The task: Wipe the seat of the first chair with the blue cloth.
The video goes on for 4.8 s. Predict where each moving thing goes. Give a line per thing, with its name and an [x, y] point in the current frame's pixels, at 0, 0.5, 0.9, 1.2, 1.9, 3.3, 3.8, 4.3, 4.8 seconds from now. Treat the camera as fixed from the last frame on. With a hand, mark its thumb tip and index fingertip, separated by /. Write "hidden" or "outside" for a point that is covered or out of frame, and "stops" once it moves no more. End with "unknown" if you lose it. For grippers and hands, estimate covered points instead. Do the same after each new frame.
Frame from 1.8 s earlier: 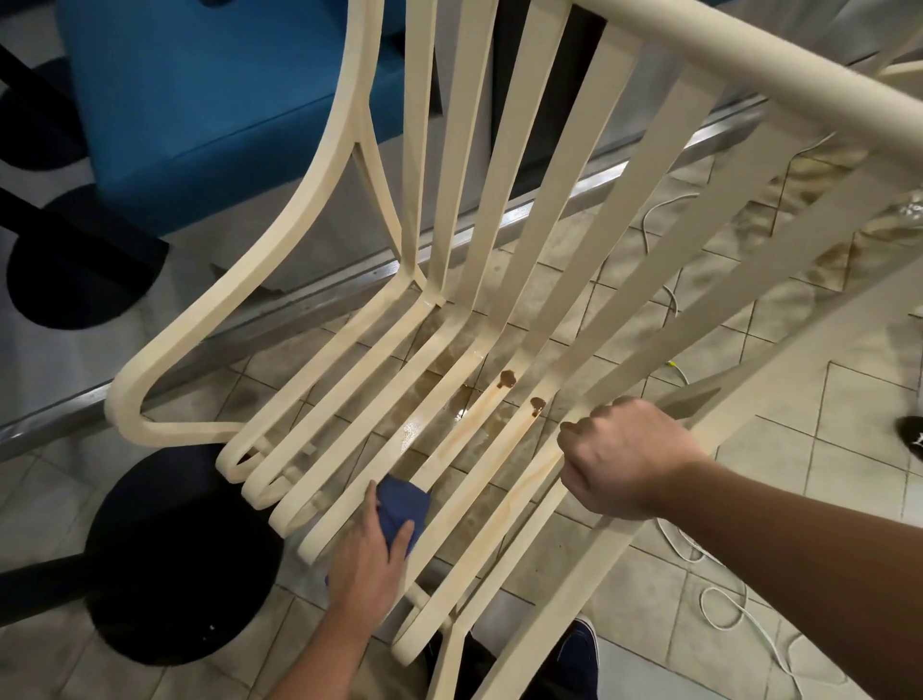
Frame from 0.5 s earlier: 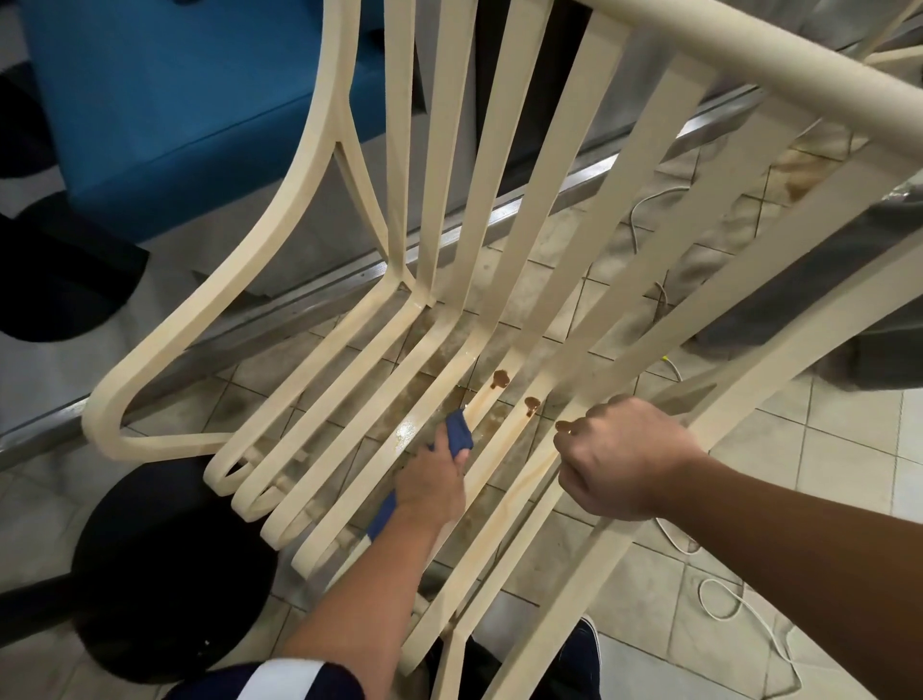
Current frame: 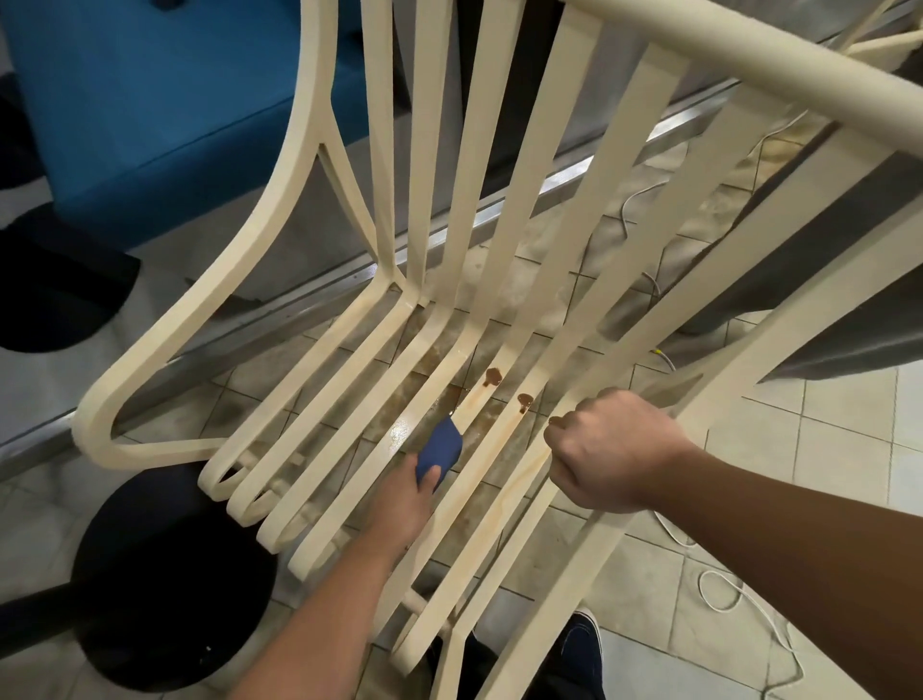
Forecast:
blue cloth: [438, 452] [436, 456] [470, 405] [480, 394] [427, 470] [430, 461] [477, 394] [463, 417] [448, 436]
left hand: [434, 466]/[426, 478] [431, 462]/[420, 476] [469, 415]/[454, 423] [478, 405]/[461, 417] [418, 474]/[408, 496] [422, 481]/[408, 486] [477, 416]/[457, 414] [457, 436]/[444, 441] [445, 449]/[430, 451]

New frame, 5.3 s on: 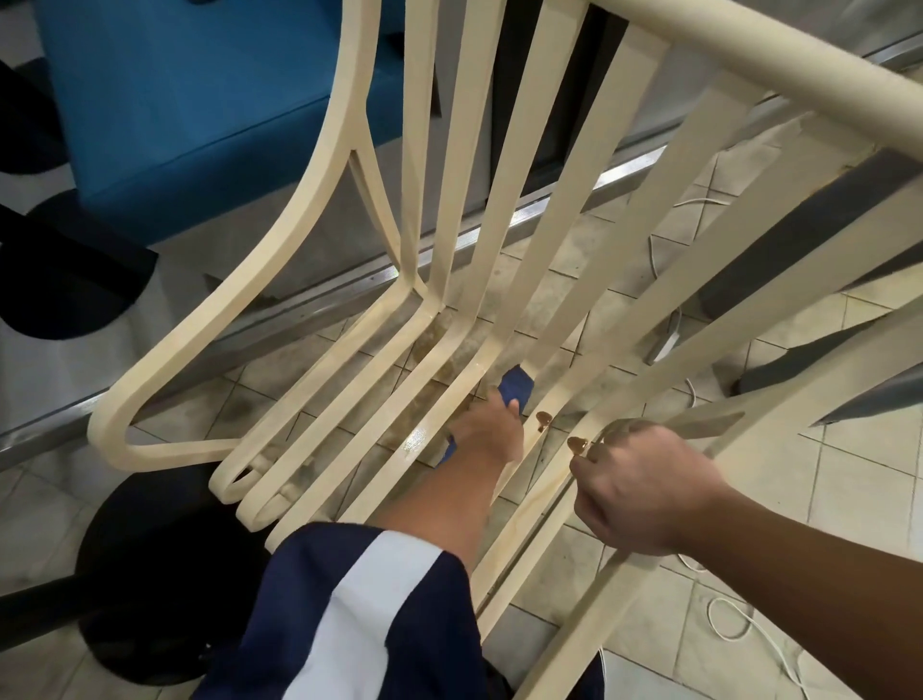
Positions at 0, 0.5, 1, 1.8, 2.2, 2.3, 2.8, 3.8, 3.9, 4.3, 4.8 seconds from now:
blue cloth: [513, 388] [517, 391] [451, 474] [515, 386] [520, 385] [510, 395] [402, 521] [482, 418] [500, 395] [510, 389] [450, 468]
left hand: [511, 405]/[490, 399] [503, 393]/[495, 405] [435, 479]/[433, 501] [507, 405]/[495, 397] [509, 402]/[496, 402] [500, 404]/[487, 414] [394, 554]/[389, 563] [486, 452]/[474, 400] [503, 429]/[493, 380] [506, 418]/[494, 378] [444, 502]/[441, 481]
right hand: [581, 480]/[621, 491] [587, 481]/[622, 487] [582, 475]/[615, 483] [583, 481]/[620, 487] [583, 481]/[605, 481] [577, 481]/[596, 478] [585, 481]/[618, 492] [582, 491]/[617, 492] [584, 492]/[618, 492] stops

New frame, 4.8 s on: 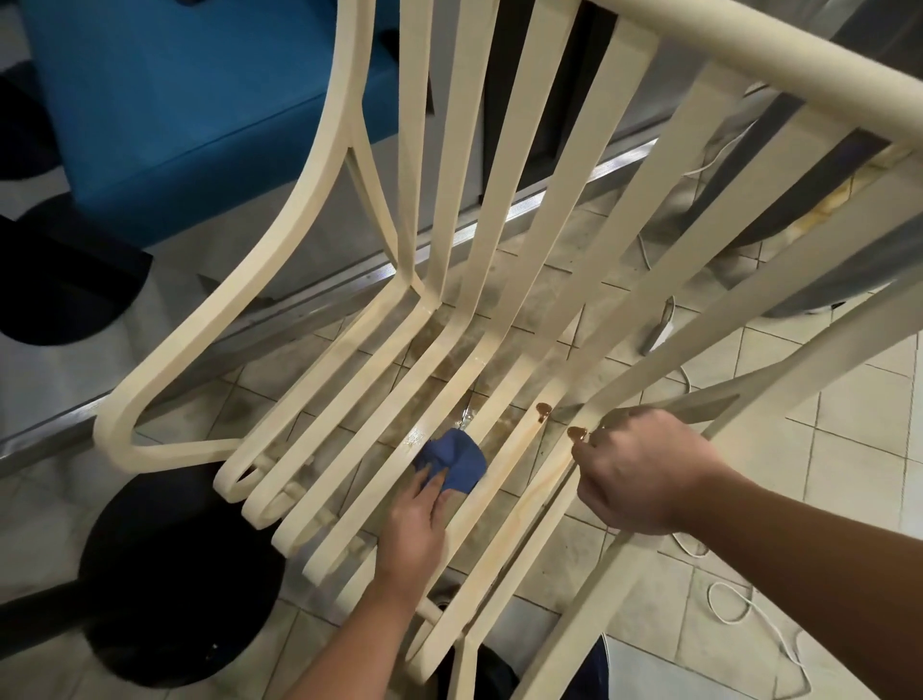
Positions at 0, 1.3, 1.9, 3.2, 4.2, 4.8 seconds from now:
blue cloth: [451, 460] [428, 558] [424, 567] [528, 435] [501, 475] [507, 469]
left hand: [447, 494]/[443, 473] [438, 608]/[418, 571] [429, 601]/[413, 556] [523, 466]/[527, 422] [498, 501]/[505, 452] [490, 516]/[504, 459]

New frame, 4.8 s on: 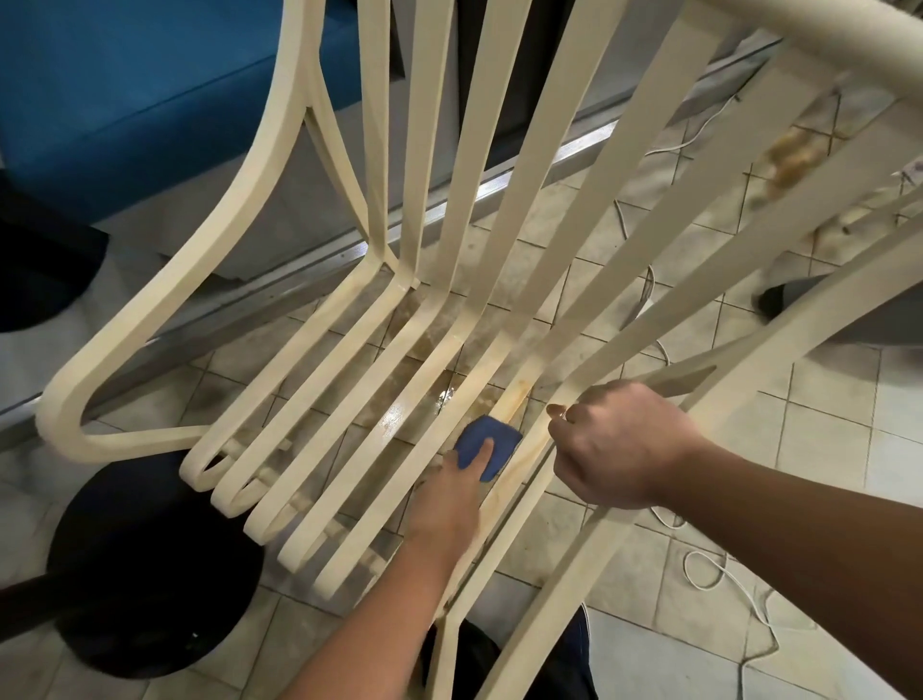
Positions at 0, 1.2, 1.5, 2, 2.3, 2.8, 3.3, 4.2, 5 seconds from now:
blue cloth: [486, 447] [508, 414] [431, 530] [479, 454] [523, 389] [473, 462] [431, 524] [431, 590] [454, 581]
left hand: [470, 495]/[483, 438] [489, 461]/[499, 409] [427, 573]/[427, 522] [474, 490]/[480, 432] [512, 428]/[521, 376] [466, 501]/[465, 457] [419, 555]/[440, 529] [449, 595]/[436, 562] [459, 571]/[444, 563]

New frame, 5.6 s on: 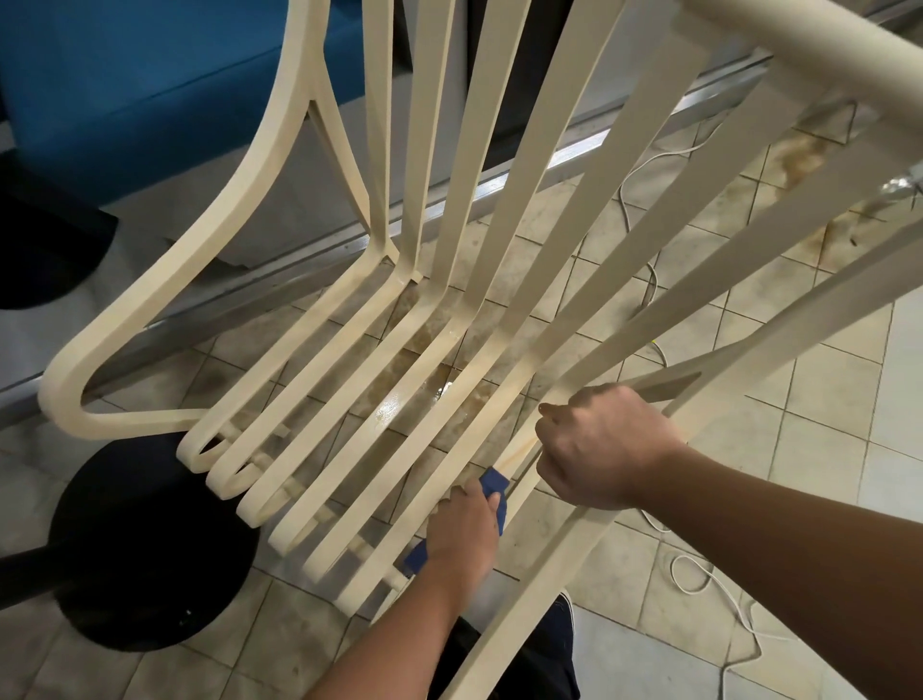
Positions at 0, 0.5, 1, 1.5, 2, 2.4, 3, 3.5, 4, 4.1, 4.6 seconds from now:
blue cloth: [489, 494] [539, 416] [512, 467] [463, 526] [447, 539] [462, 557] [433, 548] [420, 528] [433, 538] [447, 532] [487, 480]
left hand: [496, 487]/[479, 489] [538, 435]/[521, 422] [511, 474]/[492, 453] [468, 544]/[443, 543] [451, 544]/[429, 537] [489, 573]/[475, 586] [420, 515]/[404, 507] [431, 541]/[414, 527] [451, 555]/[435, 524] [449, 544]/[437, 518] [496, 496]/[474, 464]

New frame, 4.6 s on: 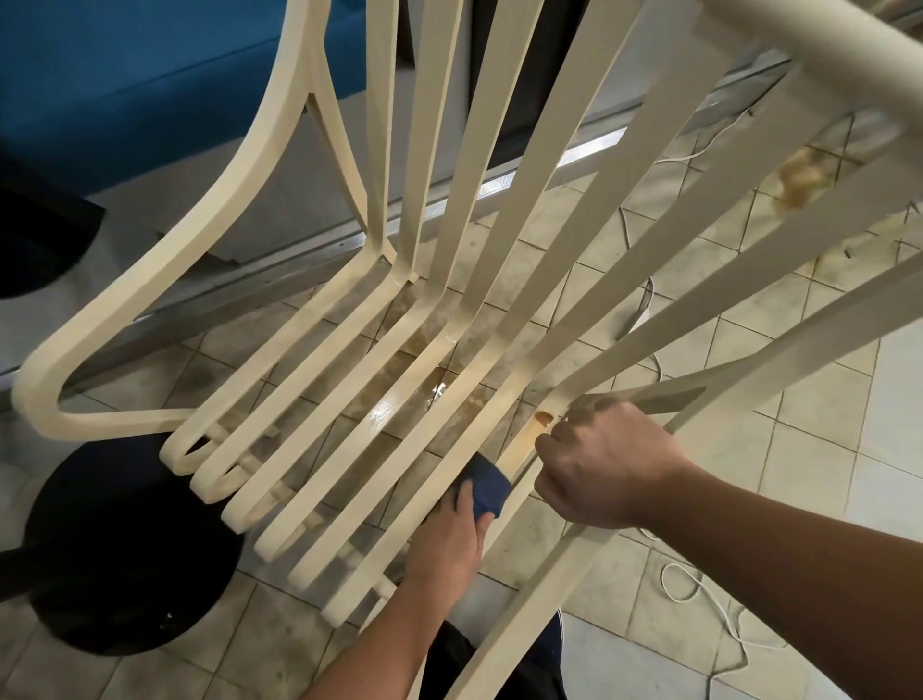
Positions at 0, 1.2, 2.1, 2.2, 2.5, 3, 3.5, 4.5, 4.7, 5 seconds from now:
blue cloth: [482, 488] [492, 466] [481, 480] [499, 457] [538, 405] [466, 503] [536, 409] [493, 463] [526, 419] [534, 412]
left hand: [490, 505]/[468, 471] [504, 529]/[506, 473] [475, 563]/[490, 494] [503, 522]/[516, 465] [545, 463]/[554, 409] [459, 589]/[468, 513] [544, 471]/[546, 417] [507, 547]/[503, 480] [558, 484]/[556, 425] [555, 492]/[556, 422]
right hand: [548, 457]/[584, 466] [548, 452]/[587, 463] [551, 455]/[589, 464] [553, 458]/[587, 463] [556, 452]/[588, 450] [548, 457]/[587, 467] [552, 455]/[585, 459] [553, 460]/[585, 466] [554, 456]/[582, 453] [556, 456]/[580, 445]

